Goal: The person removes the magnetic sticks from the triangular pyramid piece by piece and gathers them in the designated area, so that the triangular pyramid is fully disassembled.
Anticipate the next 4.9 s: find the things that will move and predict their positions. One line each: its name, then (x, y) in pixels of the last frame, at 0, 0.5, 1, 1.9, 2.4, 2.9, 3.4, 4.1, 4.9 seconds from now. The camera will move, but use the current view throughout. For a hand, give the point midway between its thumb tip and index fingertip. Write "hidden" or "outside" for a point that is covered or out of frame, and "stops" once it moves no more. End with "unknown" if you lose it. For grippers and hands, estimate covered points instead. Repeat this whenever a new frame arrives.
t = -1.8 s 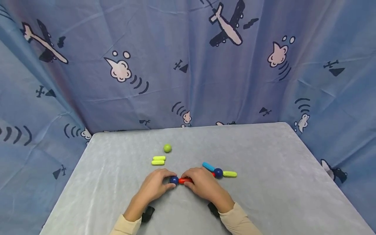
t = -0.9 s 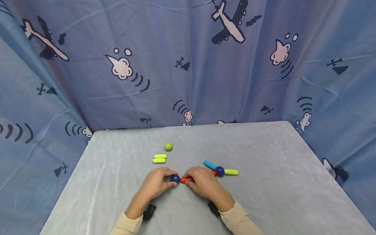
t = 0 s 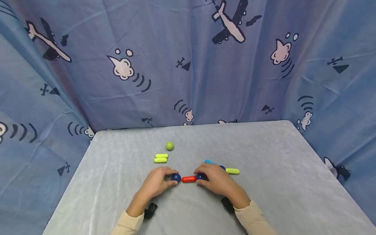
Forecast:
dark blue magnetic ball: (176, 178) (176, 178) (166, 162) (161, 147) stops
left hand: (185, 177) (185, 178) (174, 162) (168, 145) (168, 146) (170, 153) (198, 180) stops

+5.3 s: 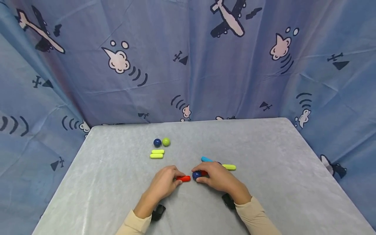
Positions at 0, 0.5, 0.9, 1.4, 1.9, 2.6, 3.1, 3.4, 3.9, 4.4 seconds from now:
red magnetic stick: (184, 179) (170, 170) (160, 165) (155, 163) stops
dark blue magnetic ball: (197, 176) (197, 176) (197, 175) (196, 175) (197, 175) (196, 175) (196, 175) (196, 175) (187, 175) (184, 177)
red magnetic stick: (204, 173) (204, 173) (204, 173) (204, 173) (204, 173) (204, 173) (206, 171) (207, 171) (198, 174) (195, 176)
dark blue magnetic ball: (219, 164) (219, 164) (219, 164) (219, 164) (219, 164) (219, 164) (215, 168) (216, 168) (209, 172) (204, 174)
light blue magnetic stick: (207, 159) (207, 159) (207, 159) (207, 159) (207, 159) (207, 159) (207, 159) (207, 159) (200, 162) (197, 164)
left hand: (190, 178) (176, 171) (166, 166) (161, 163) (161, 160) (160, 159) (184, 168) (198, 174) (194, 176) (192, 177)
right hand: (200, 175) (200, 175) (200, 175) (200, 176) (201, 175) (200, 175) (210, 169) (214, 169) (207, 173) (201, 176)

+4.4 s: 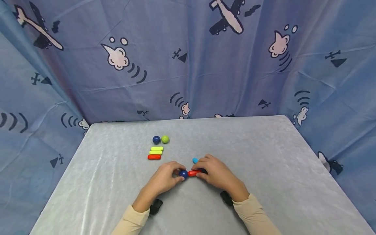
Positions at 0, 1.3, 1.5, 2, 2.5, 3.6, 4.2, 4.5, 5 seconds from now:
dark blue magnetic ball: (183, 174) (183, 174) (178, 170) (154, 154) (146, 147) (148, 141) stops
yellow-green magnetic stick: hidden hidden hidden hidden hidden hidden hidden (215, 171) (206, 173)
left hand: (191, 174) (190, 174) (186, 169) (162, 153) (154, 145) (155, 140) (166, 147) (184, 163) (194, 175)
right hand: (200, 173) (198, 175) (198, 175) (198, 175) (199, 175) (199, 176) (204, 171) (210, 172) (202, 174)

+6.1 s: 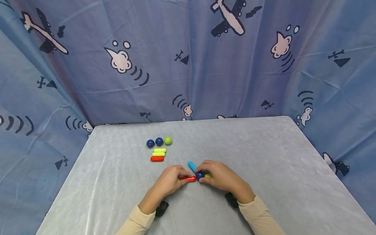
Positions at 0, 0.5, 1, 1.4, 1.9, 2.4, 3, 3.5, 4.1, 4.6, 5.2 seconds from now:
red magnetic stick: (190, 180) (186, 179) (166, 167) (156, 165) stops
light blue magnetic stick: (193, 167) (190, 171) (190, 171) (189, 172) (189, 174) (188, 174) (186, 178) (186, 179) (186, 179) (178, 174) (154, 171)
yellow-green magnetic stick: (208, 176) (209, 173) (208, 173) (208, 172) (207, 172) (207, 172) (204, 174) (204, 173) stops
left hand: (197, 179) (193, 178) (172, 168) (163, 165) (162, 164) (163, 162) (194, 177) (195, 179) (194, 179) (185, 175) (163, 172)

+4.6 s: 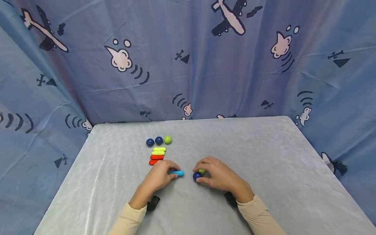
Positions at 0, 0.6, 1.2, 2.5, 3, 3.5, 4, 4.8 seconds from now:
light blue magnetic stick: (177, 173) (154, 170) stops
yellow-green magnetic stick: (202, 171) (201, 171) (196, 165) (191, 172) (191, 175) stops
left hand: (185, 174) (163, 171) (163, 169) (169, 167) (194, 173) (197, 175) stops

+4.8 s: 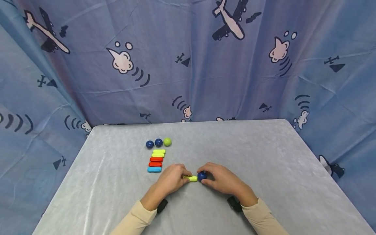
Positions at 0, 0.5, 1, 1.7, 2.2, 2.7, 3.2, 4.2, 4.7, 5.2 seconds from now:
dark blue magnetic ball: (202, 176) (202, 177) (202, 176) (202, 176) (203, 177) (203, 177) (202, 177) (202, 176) (202, 176) (195, 165)
yellow-green magnetic stick: (192, 179) (190, 180) (183, 179) (161, 172) (153, 173) stops
left hand: (197, 178) (197, 179) (189, 179) (167, 173) (159, 174) stops
right hand: (205, 177) (205, 177) (206, 177) (206, 177) (207, 177) (207, 177) (206, 177) (206, 177) (205, 176) (199, 165)

